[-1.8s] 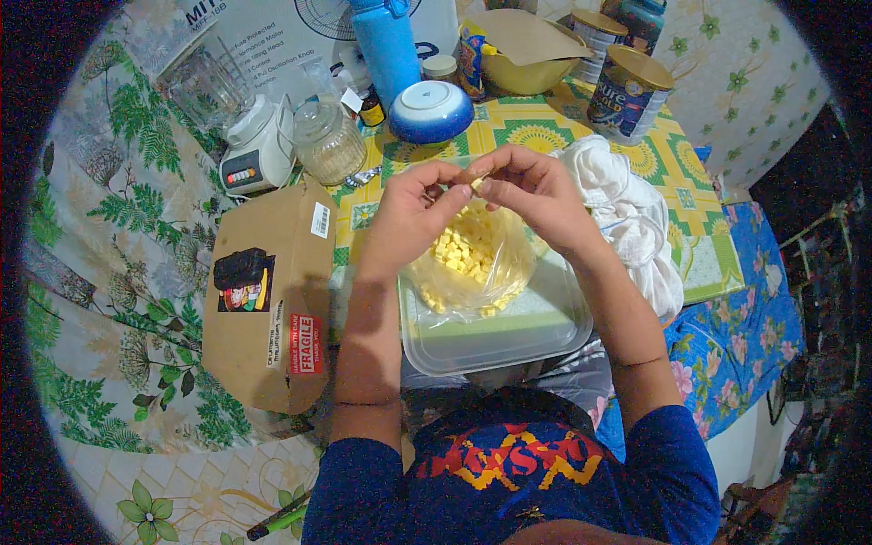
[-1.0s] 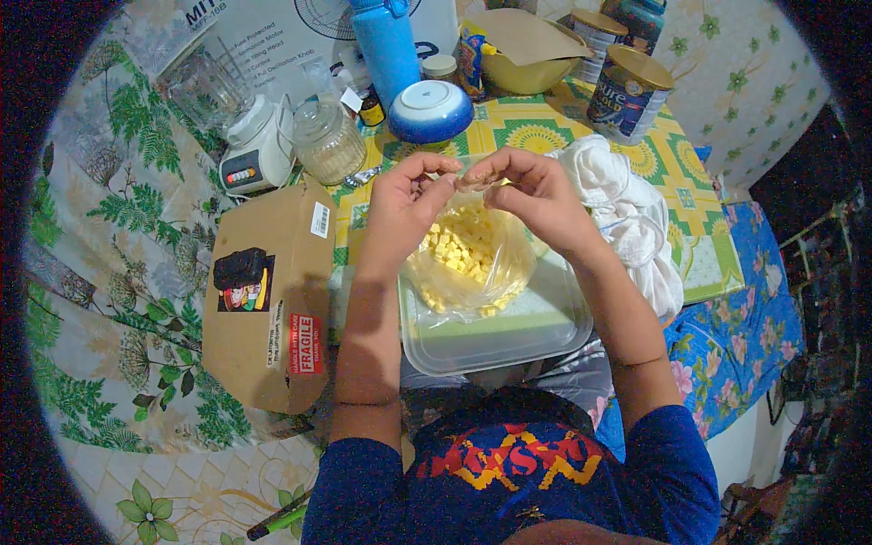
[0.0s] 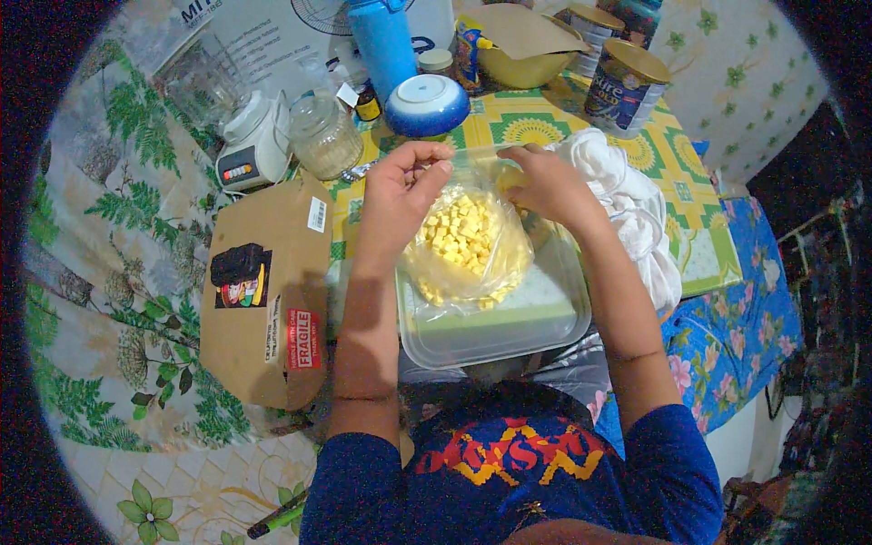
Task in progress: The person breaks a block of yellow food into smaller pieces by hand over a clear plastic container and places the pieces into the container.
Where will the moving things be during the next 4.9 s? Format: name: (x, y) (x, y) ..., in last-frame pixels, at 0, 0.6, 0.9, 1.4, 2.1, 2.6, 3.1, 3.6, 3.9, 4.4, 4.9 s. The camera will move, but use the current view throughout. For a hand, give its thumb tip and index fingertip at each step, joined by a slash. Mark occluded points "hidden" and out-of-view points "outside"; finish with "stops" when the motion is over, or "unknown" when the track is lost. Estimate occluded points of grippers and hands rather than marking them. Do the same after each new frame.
yellow food block: (508, 181) (512, 182) (511, 180) (480, 145) (472, 156) (470, 157) (469, 167) (471, 165) (486, 130) (464, 162) (470, 152)
left hand: (450, 161)/(451, 150) (451, 163)/(454, 151) (451, 162)/(453, 150) (465, 161)/(442, 119) (473, 181)/(449, 120) (460, 165)/(451, 120) (468, 170)/(459, 126) (464, 171)/(463, 126) (430, 139)/(455, 125) (449, 158)/(453, 119) (471, 176)/(440, 105)
right hand: (517, 188)/(510, 150) (524, 194)/(512, 159) (524, 190)/(513, 152) (500, 148)/(496, 112) (487, 158)/(483, 114) (485, 159)/(476, 115) (482, 170)/(471, 126) (483, 163)/(470, 123) (487, 161)/(502, 95) (493, 182)/(479, 116) (484, 165)/(480, 113)

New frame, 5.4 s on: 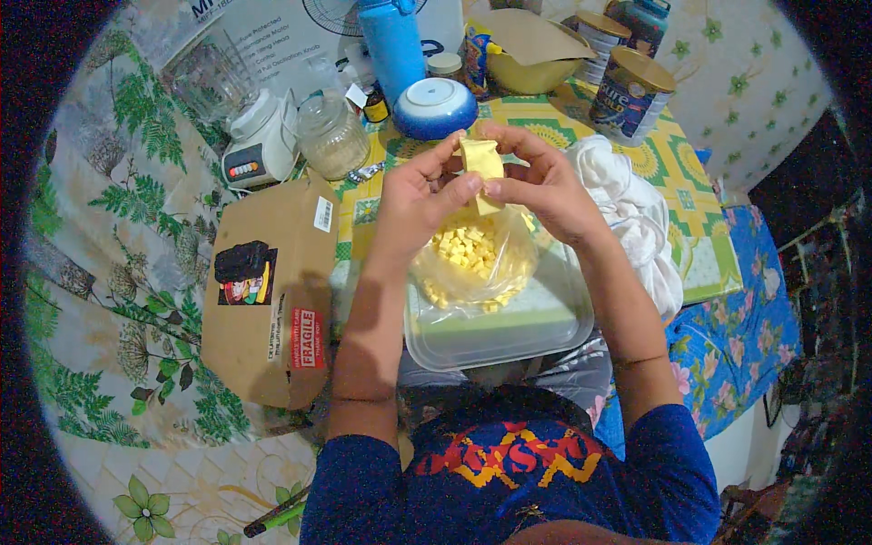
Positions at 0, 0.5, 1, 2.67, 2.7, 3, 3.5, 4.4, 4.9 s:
yellow food block: (482, 173) (484, 169) (485, 172) (482, 187) (482, 187) (487, 174) (488, 169) (522, 193) (529, 187)
small yellow food piece: hidden hidden hidden hidden hidden (446, 143) (438, 141) (472, 181) (482, 191)
left hand: (479, 173)/(468, 131) (486, 182)/(469, 127) (484, 190)/(473, 128) (454, 154)/(476, 139) (452, 152)/(475, 139) (440, 142)/(458, 132) (430, 142)/(452, 145) (474, 184)/(465, 127) (469, 189)/(471, 128)
right hand: (491, 184)/(484, 128) (497, 178)/(487, 126) (499, 174)/(488, 127) (493, 177)/(482, 147) (492, 178)/(482, 147) (501, 164)/(490, 133) (503, 154)/(494, 128) (490, 198)/(490, 181) (502, 194)/(498, 181)

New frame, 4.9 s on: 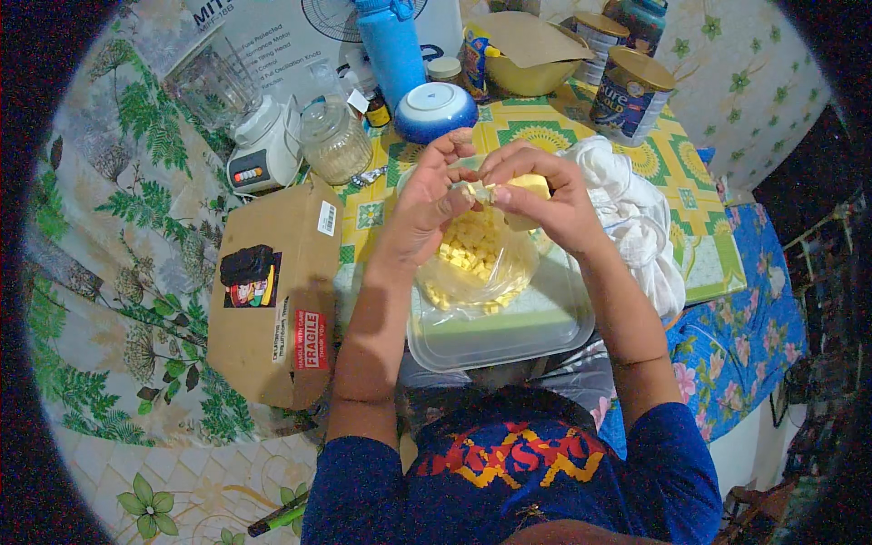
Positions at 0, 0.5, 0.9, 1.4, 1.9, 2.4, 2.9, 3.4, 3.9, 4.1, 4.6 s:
yellow food block: (526, 189) (522, 194) (519, 197) (521, 198) (526, 182) (516, 199) (509, 220) (507, 225) (521, 210) (525, 194) (520, 189)
small yellow food piece: (480, 193) (481, 208) (484, 212) (484, 206) (489, 179) (479, 208) (473, 239) (473, 243) (477, 217) (483, 192) (480, 181)
left hand: (466, 193)/(470, 132) (483, 208)/(481, 133) (483, 216)/(485, 134) (474, 203)/(486, 137) (446, 165)/(475, 146) (433, 228)/(487, 133) (466, 235)/(492, 139) (465, 241)/(492, 138) (461, 216)/(490, 135) (475, 201)/(482, 146) (475, 185)/(476, 173)
right hand: (499, 197)/(495, 184) (495, 212)/(493, 196) (496, 217)/(486, 198) (496, 214)/(492, 199) (496, 186)/(496, 174) (491, 212)/(489, 189) (486, 246)/(475, 219) (484, 248)/(476, 226) (489, 225)/(489, 210) (492, 197)/(498, 182) (489, 186)/(496, 172)

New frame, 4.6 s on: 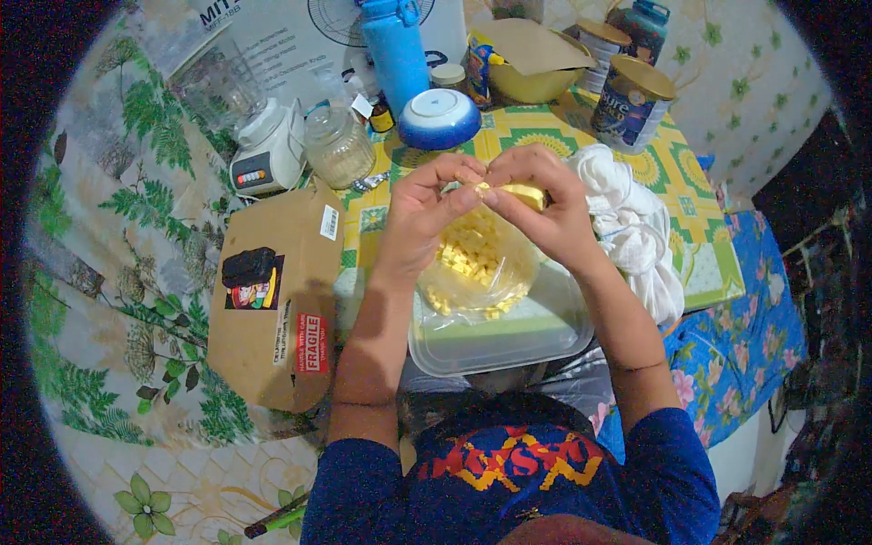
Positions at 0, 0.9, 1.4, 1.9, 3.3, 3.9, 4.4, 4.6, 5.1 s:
yellow food block: (522, 196) (513, 192) (516, 196) (511, 185) (505, 182) (500, 176) (506, 167) (506, 164) (501, 170)
small yellow food piece: (482, 188) (475, 189) (479, 189) (481, 183) (464, 161) (453, 158) (453, 162) (457, 161) (463, 163)
left hand: (478, 192)/(478, 180) (468, 184)/(478, 182) (465, 178)/(482, 175) (468, 183)/(483, 177) (457, 165)/(466, 160) (441, 160)/(452, 155) (441, 160)/(456, 156) (441, 160)/(457, 156) (456, 166)/(464, 160)
right hand: (492, 193)/(498, 179) (488, 197)/(496, 170) (489, 199)/(491, 172) (490, 192)/(496, 155) (520, 164)/(491, 135) (504, 185)/(500, 138) (511, 171)/(502, 134) (529, 146)/(500, 136) (512, 165)/(509, 124)

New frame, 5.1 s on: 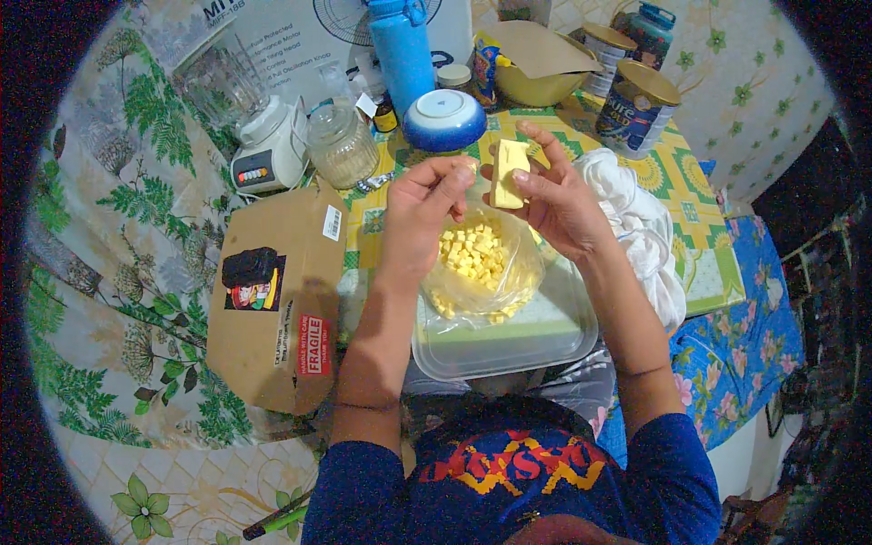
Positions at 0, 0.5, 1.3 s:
small yellow food piece: (471, 165) (483, 175) (488, 175)
left hand: (465, 168)/(472, 162) (483, 177)/(484, 169) (491, 184)/(481, 173)
right hand: (522, 169)/(518, 127) (518, 185)/(515, 133) (509, 192)/(529, 144)

